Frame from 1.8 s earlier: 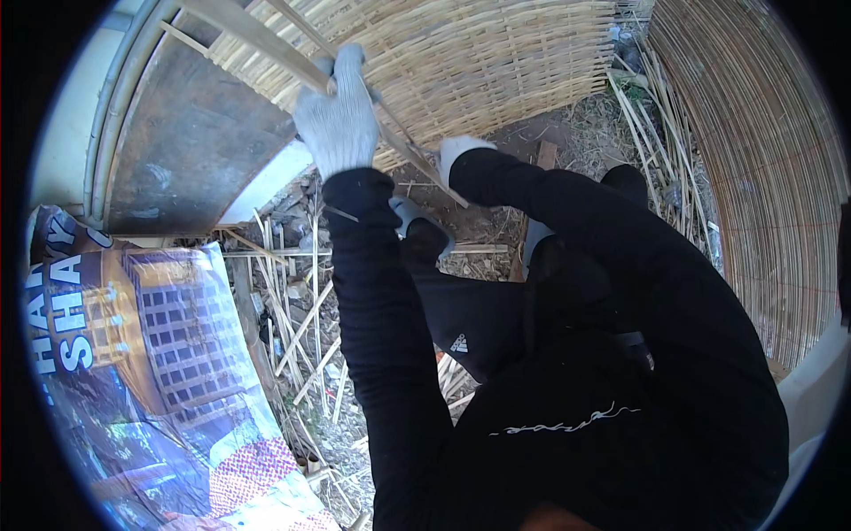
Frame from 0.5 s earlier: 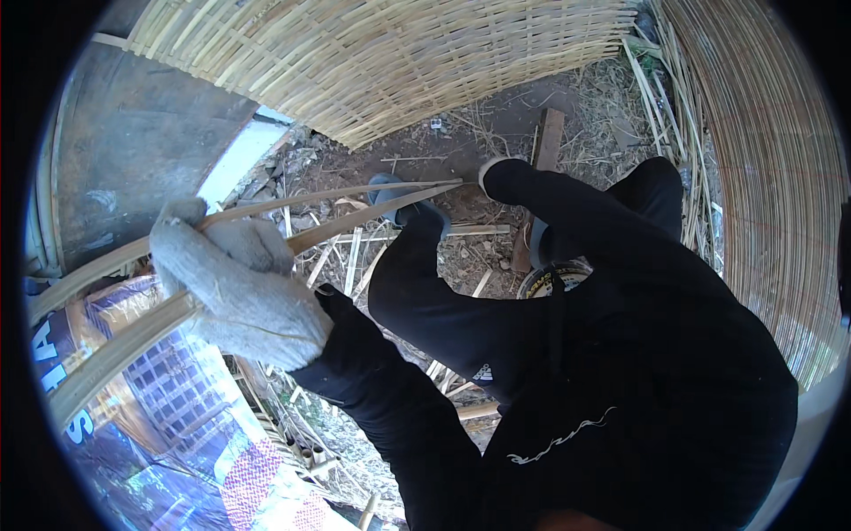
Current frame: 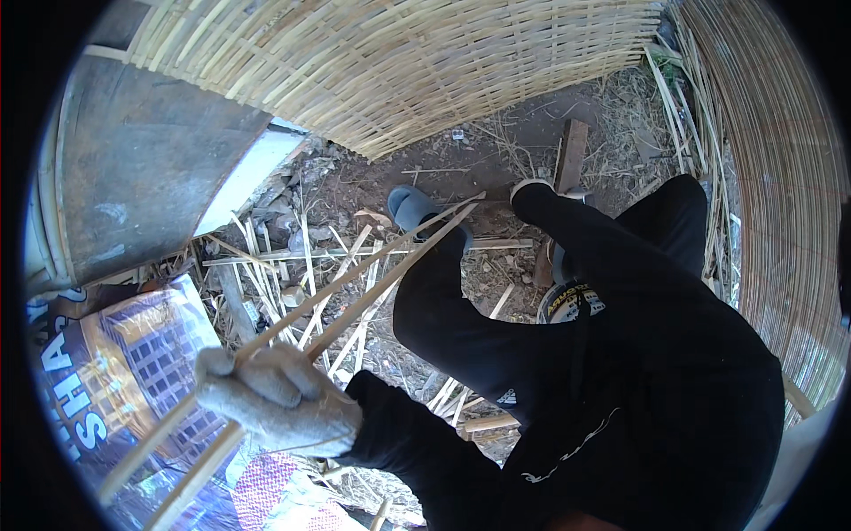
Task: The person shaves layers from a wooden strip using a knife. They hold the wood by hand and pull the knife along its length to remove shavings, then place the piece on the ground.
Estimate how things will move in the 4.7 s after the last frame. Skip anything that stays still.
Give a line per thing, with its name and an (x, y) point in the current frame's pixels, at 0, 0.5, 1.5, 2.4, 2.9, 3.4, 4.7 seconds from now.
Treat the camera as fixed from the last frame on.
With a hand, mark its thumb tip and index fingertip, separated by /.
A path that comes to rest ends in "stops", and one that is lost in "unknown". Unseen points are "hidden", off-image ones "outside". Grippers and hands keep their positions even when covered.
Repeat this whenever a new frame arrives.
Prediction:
long dark machete knife: (503, 200) (520, 184) (687, 149) (784, 216) (789, 185) hidden hidden
wide bamboo strip: (339, 325) (340, 369) (515, 275) (430, 217) (547, 254) (673, 129) (651, 51)
thin bamboo strip: (303, 308) (294, 341) (487, 255) hidden hidden hidden hidden
left hand: (206, 382)/(227, 345) (147, 502)/(146, 478) (142, 455)/(144, 442) (214, 408)/(221, 386) (243, 353)/(258, 348) (309, 197)/(290, 206) (693, 156)/(665, 109)
right hand: (514, 191)/(516, 192) (529, 195)/(530, 193) (700, 205)/(701, 180) (764, 228)/(764, 222) (776, 185)/(755, 169) unknown

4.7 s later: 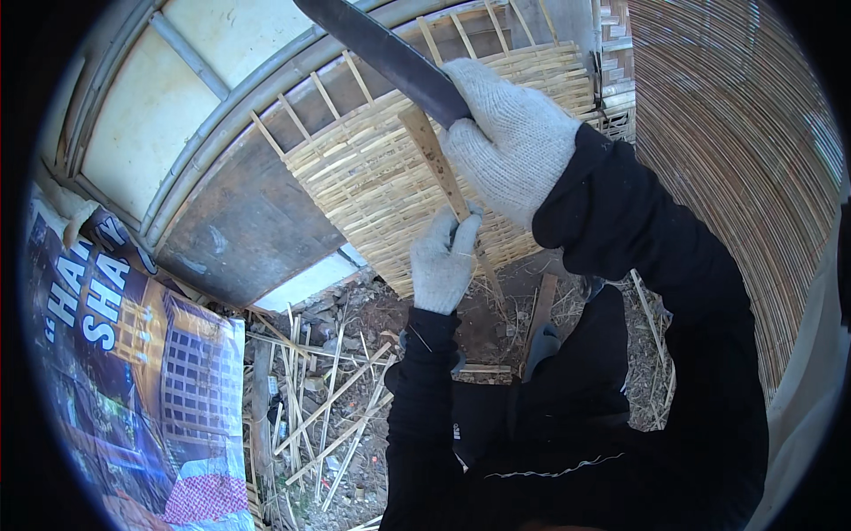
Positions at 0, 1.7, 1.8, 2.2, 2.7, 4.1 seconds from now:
long dark machete knife: (406, 69) (405, 59) (410, 59) (436, 57) (436, 61) (431, 161)
wide bamboo strip: (455, 199) (462, 192) (467, 164) (475, 203) (474, 212) (450, 215)
left hand: (474, 220)/(470, 213) (474, 206)/(467, 206) (471, 192)/(463, 195) (475, 222)/(469, 227) (485, 233)/(478, 244) (467, 236)/(462, 243)
right hand: (460, 122)/(445, 92) (471, 88)/(456, 65) (484, 85)/(468, 65) (450, 103)/(447, 76) (465, 80)/(475, 76) (484, 192)/(476, 180)

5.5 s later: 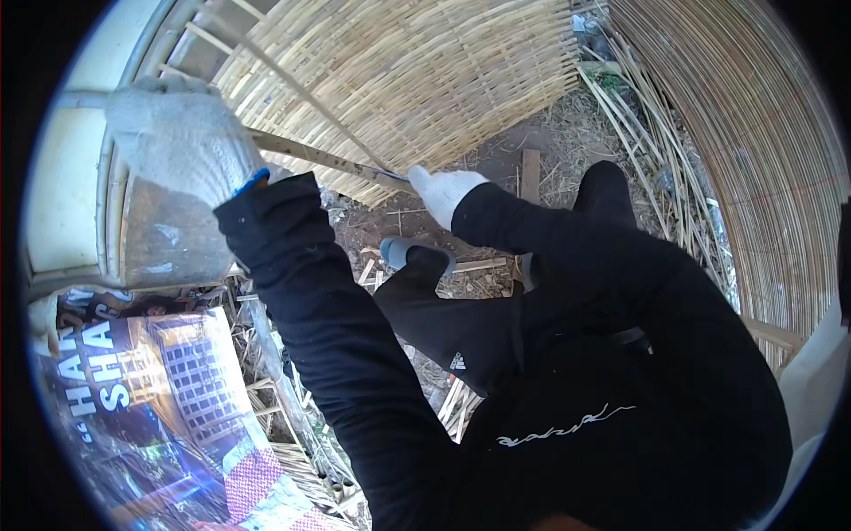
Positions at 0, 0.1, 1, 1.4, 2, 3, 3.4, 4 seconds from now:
long dark machete knife: (396, 179) (418, 177) (487, 209) (519, 215) hidden (564, 69) outside (633, 35)
wide bamboo strip: (319, 158) (330, 148) (334, 154) (333, 195) (347, 242) (362, 198) (299, 192) (228, 111)
thin bamboo strip: (319, 106) (333, 94) (469, 96) (514, 103) (562, 83) (605, 48) outside hidden
left hand: (160, 75)/(159, 91) (174, 60)/(168, 77) (147, 89)/(148, 84) (119, 158)/(110, 141) (100, 260)/(109, 248) (104, 204)/(128, 220) (136, 204)/(163, 183) (194, 124)/(279, 114)
right hand: (429, 196)/(426, 186) (459, 192)/(460, 189) (504, 223)/(508, 221) (516, 228)/(515, 224) (530, 154)/(531, 156) (565, 94)/(571, 80) (674, 3)/outside (661, 92)/(634, 69)

